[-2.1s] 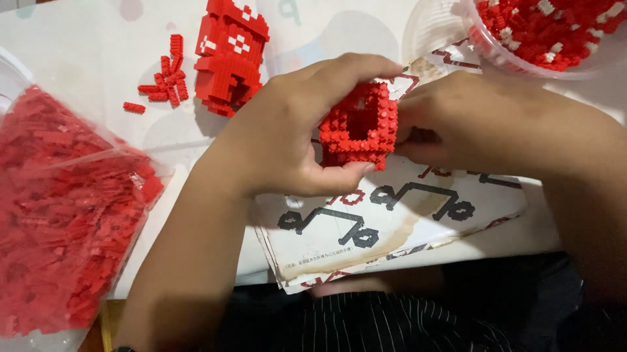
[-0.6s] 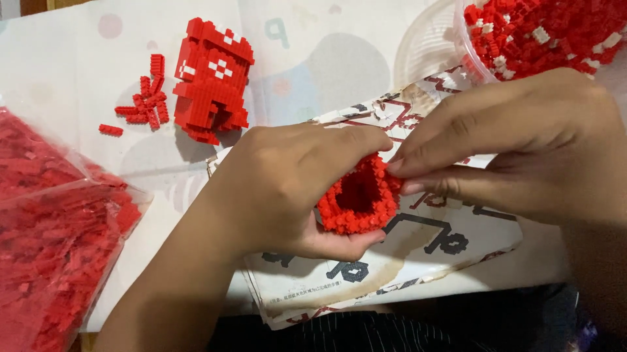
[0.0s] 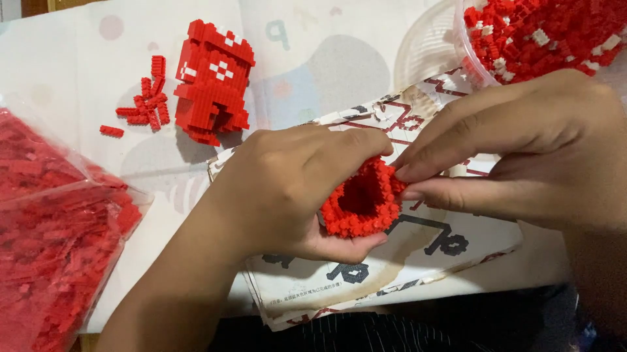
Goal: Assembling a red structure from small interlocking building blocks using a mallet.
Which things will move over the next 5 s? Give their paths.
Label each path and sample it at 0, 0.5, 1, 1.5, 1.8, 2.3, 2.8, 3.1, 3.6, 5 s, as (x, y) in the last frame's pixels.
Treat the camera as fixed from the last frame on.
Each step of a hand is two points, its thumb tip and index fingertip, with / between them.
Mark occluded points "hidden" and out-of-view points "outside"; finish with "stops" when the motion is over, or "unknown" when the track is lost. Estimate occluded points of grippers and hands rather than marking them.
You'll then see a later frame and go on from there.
hollow red block structure: (361, 199) (362, 199) (362, 200) (368, 202) (381, 210) (354, 190) (350, 186) (349, 185) (350, 186) (354, 182)
left hand: (387, 231)/(380, 152) (390, 232)/(383, 150) (390, 231)/(383, 151) (397, 234)/(391, 154) (403, 230)/(406, 155) (377, 232)/(377, 141) (362, 225)/(376, 154) (363, 225)/(375, 153) (360, 231)/(377, 153) (372, 234)/(369, 153)
right hand: (405, 205)/(399, 172) (404, 195)/(402, 180) (403, 196)/(401, 178) (408, 204)/(409, 186) (417, 205)/(418, 193) (396, 181)/(370, 143) (376, 164)/(379, 158) (373, 162)/(381, 159) (428, 135)/(392, 156) (543, 195)/(554, 176)

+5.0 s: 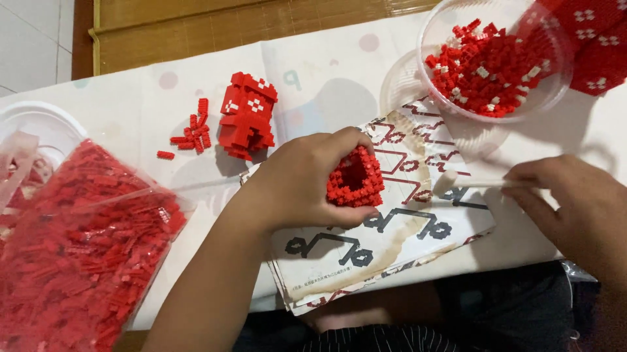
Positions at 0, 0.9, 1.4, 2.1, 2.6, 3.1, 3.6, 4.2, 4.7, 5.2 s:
hollow red block structure: (355, 178) (356, 178) (356, 178) (356, 179) (356, 180) (356, 179) (350, 139) (351, 134) (349, 136) (374, 182)
small white mallet: (480, 182) (516, 157) (481, 168) (488, 155) (440, 151) (446, 160) stops
left hand: (371, 216)/(364, 157) (371, 217)/(367, 161) (368, 218)/(367, 163) (369, 220)/(367, 159) (369, 220)/(372, 157) (367, 219)/(363, 153) (373, 172)/(356, 108) (379, 163)/(350, 107) (381, 169)/(351, 108) (389, 206)/(394, 172)
right hand: (507, 191)/(514, 175) (543, 204)/(518, 196) (509, 209)/(509, 216) (492, 213)/(492, 219) (457, 171)/(481, 176) (348, 109)/(359, 122) (372, 124)/(367, 110) (375, 109)/(373, 105) (381, 107)/(380, 117) (401, 63)/(400, 76)

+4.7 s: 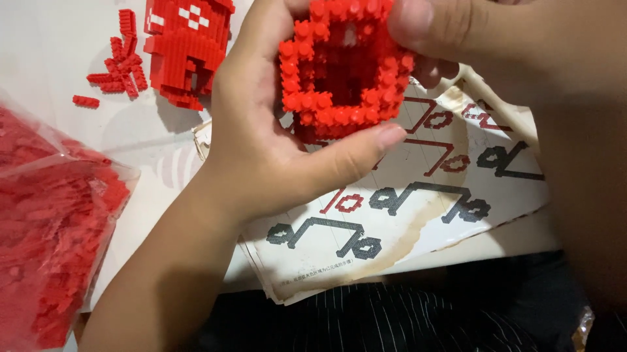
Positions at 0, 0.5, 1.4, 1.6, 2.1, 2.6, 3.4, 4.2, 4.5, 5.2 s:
hollow red block structure: (345, 66) (384, 156) (353, 197) (346, 207) (348, 204) (348, 208) (347, 210) (342, 219) (342, 217) (332, 217)
handful of small red bricks: (121, 65) (121, 65) (121, 65) (129, 68) (122, 63) (126, 67) (314, 32) hidden hidden (322, 37)
few small red bricks: (86, 102) (86, 102) (86, 102) (86, 102) (86, 102) (86, 102) (86, 102) (86, 102) (89, 93) outside
left hand: (398, 129)/(347, 7) (409, 203)/(422, 137) (352, 246)/(387, 186) (350, 259)/(387, 210) (347, 262)/(380, 199) (352, 269)/(386, 203) (354, 257)/(383, 223) (336, 281)/(368, 211) (337, 270)/(360, 212) (354, 271)/(371, 230)
right hand: (405, 7)/(401, 31) outside (158, 111)/(95, 52) (166, 84)/(132, 64) (157, 69)/(131, 67) (158, 71)/(144, 77) (314, 51)/(300, 41) (149, 112)/(96, 104) (133, 86)/(132, 101) outside

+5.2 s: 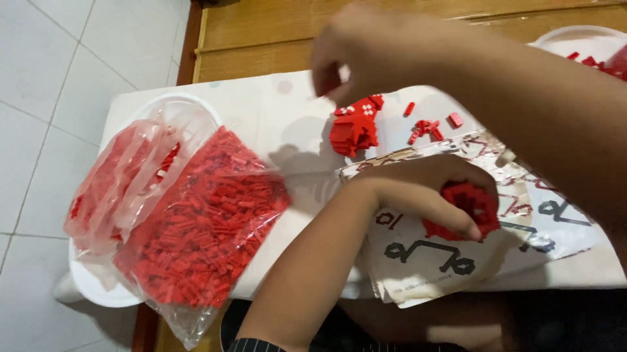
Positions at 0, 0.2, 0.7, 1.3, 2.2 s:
hollow red block structure: (463, 209) (462, 206) (473, 177) (467, 170) (476, 159)
few small red bricks: (328, 86) (436, 89) (451, 105) (468, 122) (468, 122)
single small red brick: hidden hidden hidden (497, 97) (498, 121)
left hand: (483, 236)/(487, 220) (472, 231)/(488, 216) (494, 196)/(496, 178) (482, 156)/(490, 156) (483, 148)/(471, 140)
right hand: (338, 95)/(328, 96) (436, 98)/(422, 97) (453, 124)/(457, 123) (500, 85)/(497, 84) (503, 125)/(484, 123)

